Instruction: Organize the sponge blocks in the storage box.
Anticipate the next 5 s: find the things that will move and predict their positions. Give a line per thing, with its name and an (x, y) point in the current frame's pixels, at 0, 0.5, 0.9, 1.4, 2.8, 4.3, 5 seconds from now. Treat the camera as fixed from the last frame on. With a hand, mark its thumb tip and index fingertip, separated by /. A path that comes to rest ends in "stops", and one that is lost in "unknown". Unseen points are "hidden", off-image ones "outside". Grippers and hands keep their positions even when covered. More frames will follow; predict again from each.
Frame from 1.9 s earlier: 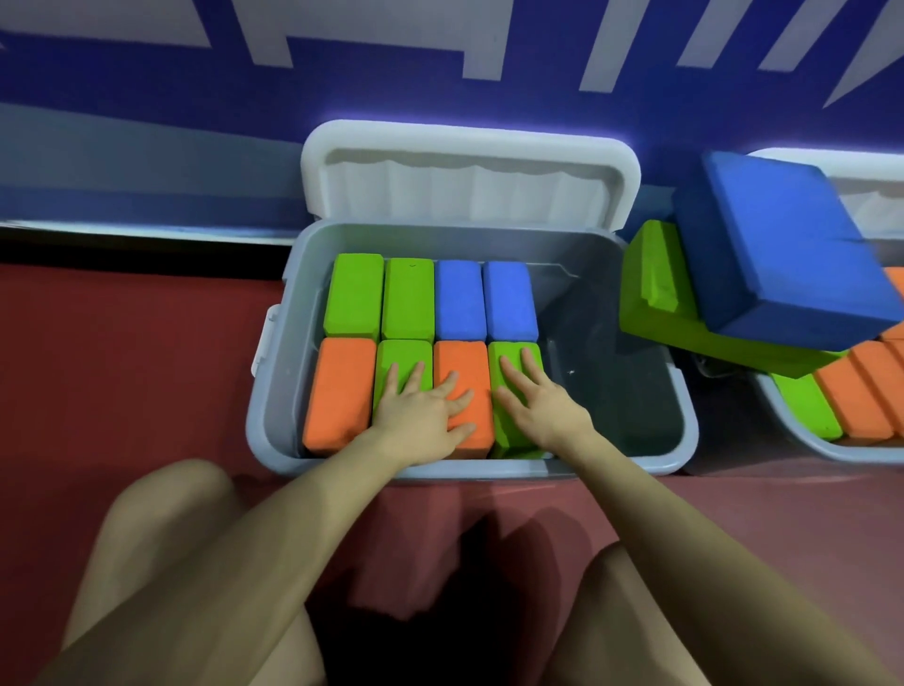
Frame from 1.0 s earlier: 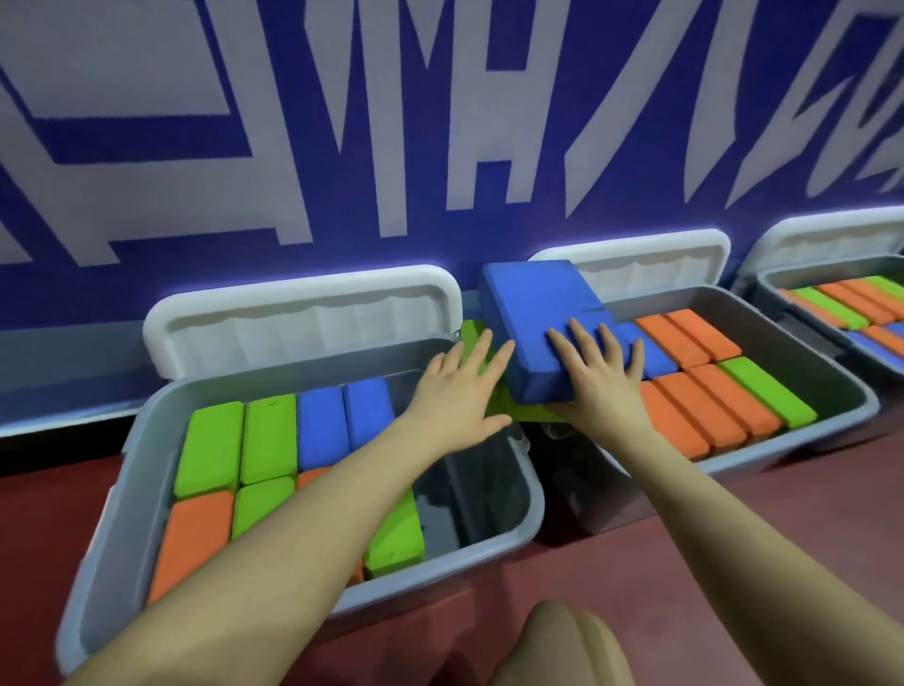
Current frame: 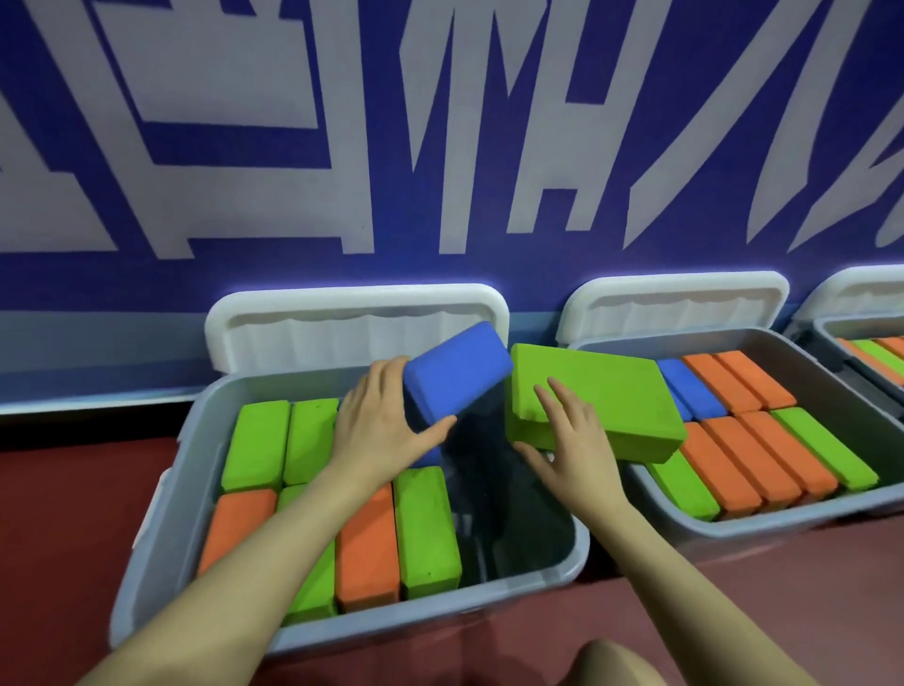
blue sponge block: (452, 373) (442, 359) (419, 344) (299, 389) (448, 327) (455, 392) (459, 415)
green sponge block: (593, 402) (595, 403) (535, 375) (406, 397) (494, 471) (484, 501) (480, 515)
left hand: (451, 420)/(409, 368) (441, 400)/(433, 360) (416, 386)/(403, 351) (308, 368)/(277, 329) (471, 355)/(447, 332) (489, 421)/(457, 381) (465, 457)/(462, 428)
right hand: (513, 437)/(537, 386) (527, 476)/(524, 404) (491, 426)/(518, 351) (374, 413)/(425, 350) (485, 502)/(496, 439) (468, 551)/(467, 483) (464, 514)/(467, 483)

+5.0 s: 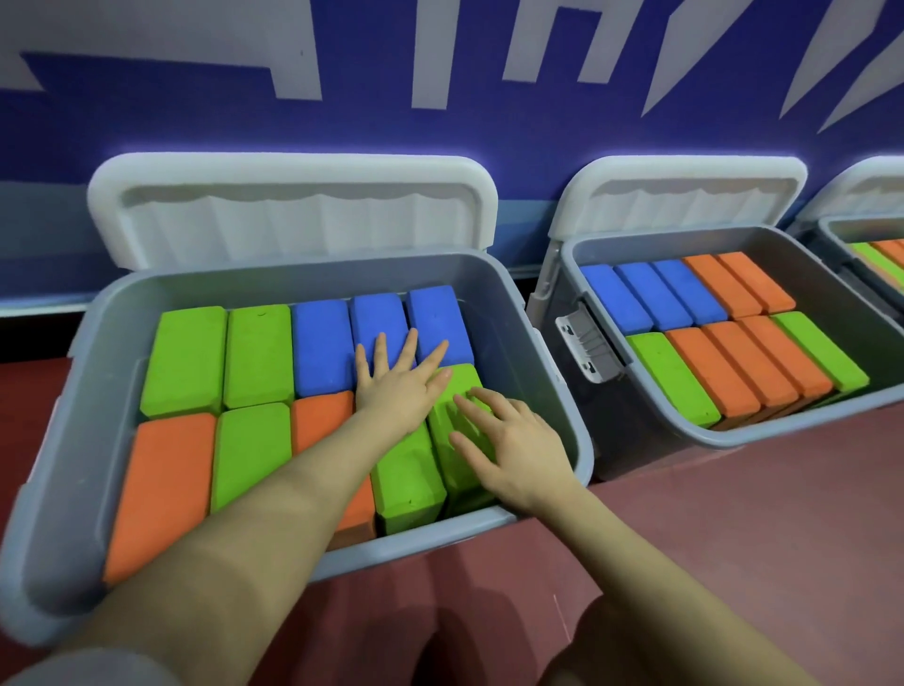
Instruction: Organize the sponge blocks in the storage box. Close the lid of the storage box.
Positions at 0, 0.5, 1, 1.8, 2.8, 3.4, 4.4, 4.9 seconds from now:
green sponge block: (463, 431) (469, 446) (473, 457) (477, 422) (477, 422) hidden hidden hidden
white plastic box lid: (297, 215) (297, 215) (297, 215) (297, 215) (297, 215) (292, 208) outside (297, 283)
left hand: (448, 369)/(443, 337) (417, 391)/(415, 351) (417, 386)/(413, 352) (360, 382)/(349, 363) (225, 215)/(211, 151) (238, 185)/(230, 146) outside (145, 13)/outside
right hand: (453, 435)/(452, 398) (426, 366)/(438, 333) (431, 378)/(429, 344) (416, 364)/(416, 327) (300, 210)/(302, 158) (294, 180)/(291, 149) outside (254, 7)/(262, 8)

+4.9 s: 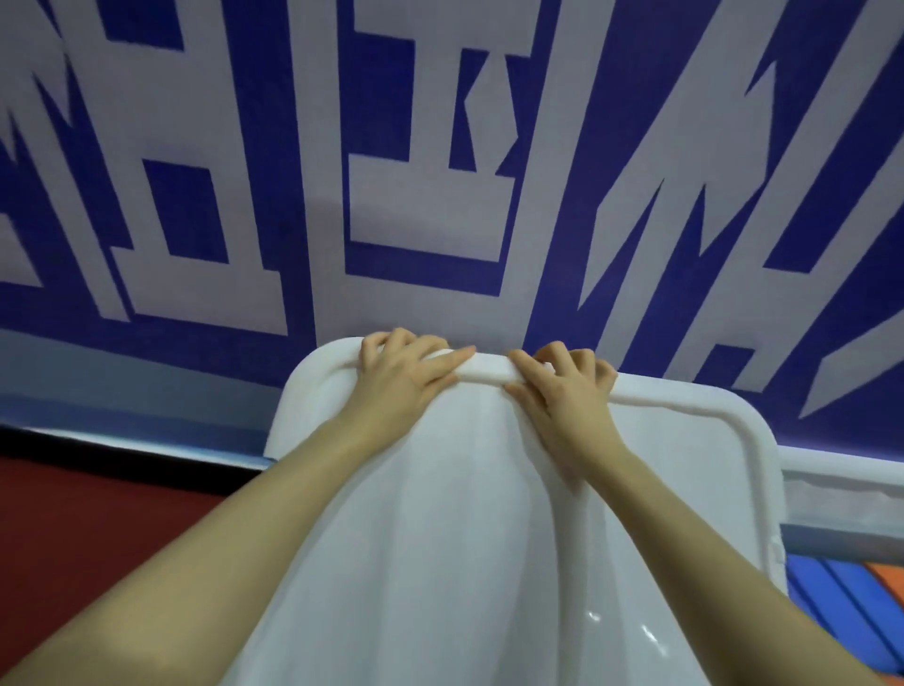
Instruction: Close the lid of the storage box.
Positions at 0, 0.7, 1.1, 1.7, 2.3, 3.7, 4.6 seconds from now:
white plastic box lid: (501, 566) (469, 660) (463, 639) (473, 656) stops
left hand: (452, 369)/(468, 350) (418, 490)/(419, 462) (410, 482)/(411, 453) (514, 541)/(510, 504) (641, 640)/(625, 581) (641, 641)/(627, 581) (355, 595)/(363, 535)
right hand: (515, 371)/(511, 357) (462, 488)/(458, 475) (454, 480)/(451, 469) (621, 577)/(633, 547) (668, 619)/(678, 587) (686, 646)/(693, 593) (403, 591)/(421, 545)

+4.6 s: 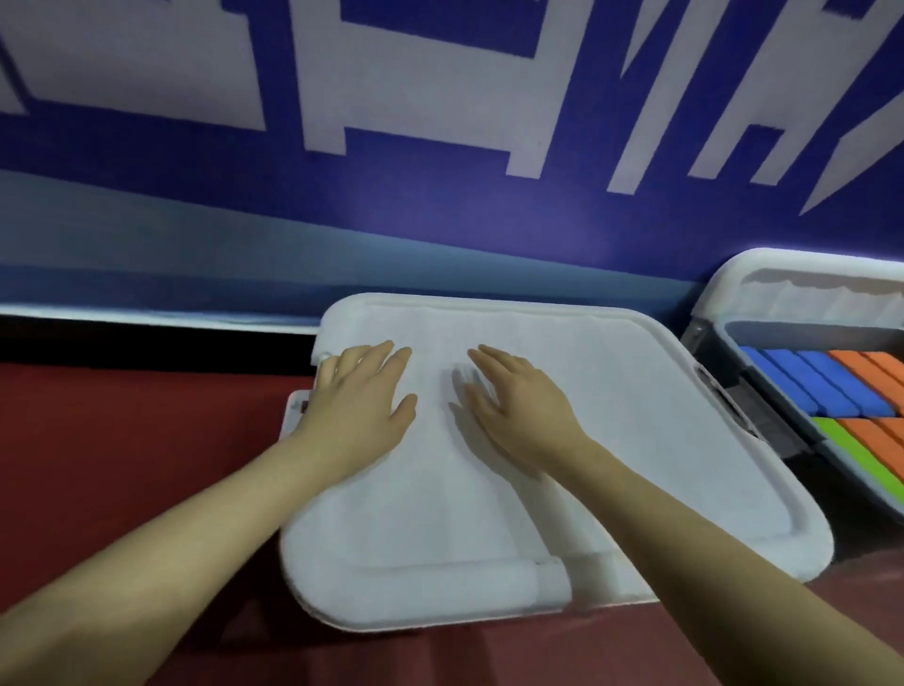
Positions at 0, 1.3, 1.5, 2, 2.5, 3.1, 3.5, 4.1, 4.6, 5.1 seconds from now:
white plastic box lid: (826, 289) (826, 289) (826, 289) (826, 289) (826, 289) (826, 289) (826, 289) (826, 289) (826, 289) (794, 306)
left hand: (414, 385)/(407, 334) (338, 421)/(347, 368) (345, 407)/(352, 344) (537, 116)/(515, 104) unknown
right hand: (465, 375)/(469, 340) (390, 397)/(392, 360) (411, 391)/(411, 375) (619, 201)/(600, 188) unknown

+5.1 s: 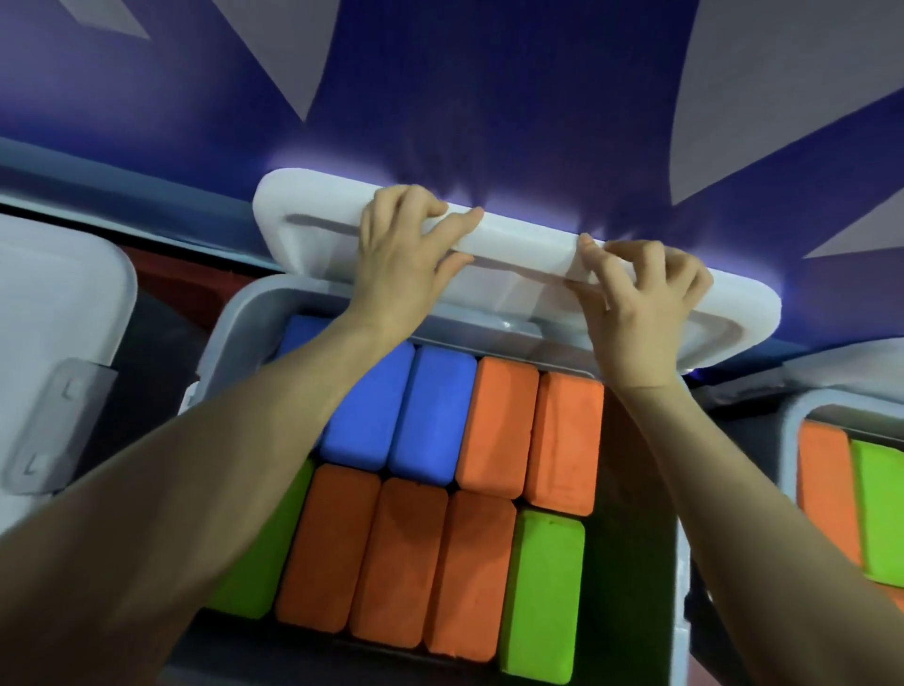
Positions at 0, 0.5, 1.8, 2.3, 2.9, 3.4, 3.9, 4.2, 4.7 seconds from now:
white plastic box lid: (516, 276) (577, 186) (445, 551) (443, 506) (429, 497) stops
left hand: (462, 251)/(468, 207) (440, 39)/outside (381, 345)/(392, 305) (438, 347)/(430, 287) (423, 373)/(409, 305) (492, 485)/(493, 389) (655, 583)/(648, 464) (652, 581)/(652, 458) (657, 579)/(651, 457)
right hand: (590, 271)/(592, 235) (736, 44)/outside (533, 369)/(534, 326) (527, 336)/(527, 313) (509, 377)/(523, 327) (651, 556)/(677, 488) (673, 535)/(711, 480) (682, 540)/(705, 466) (682, 542)/(714, 497)

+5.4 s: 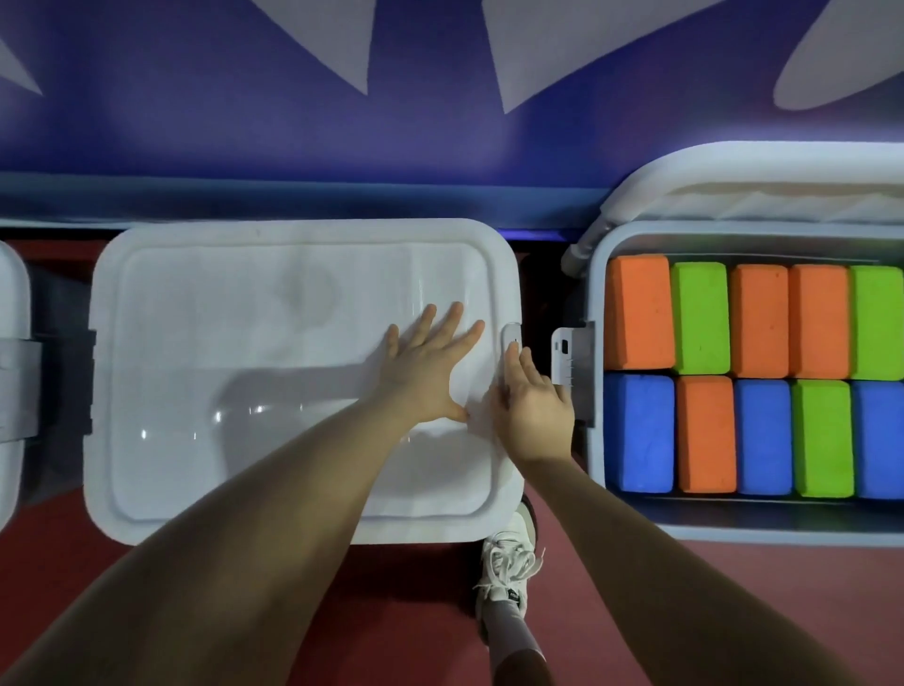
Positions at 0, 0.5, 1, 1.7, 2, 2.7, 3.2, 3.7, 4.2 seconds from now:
left hand: (469, 412)/(481, 318) (254, 373)/(262, 327) (107, 381)/(61, 302) (114, 386)/(89, 331) (97, 395)/(112, 354) (144, 428)/(167, 396) (817, 452)/(771, 315) outside outside
right hand: (503, 386)/(514, 341) (321, 389)/(342, 359) (154, 370)/(167, 313) (153, 374)/(169, 322) (163, 394)/(167, 337) (293, 392)/(308, 345) outside outside outside

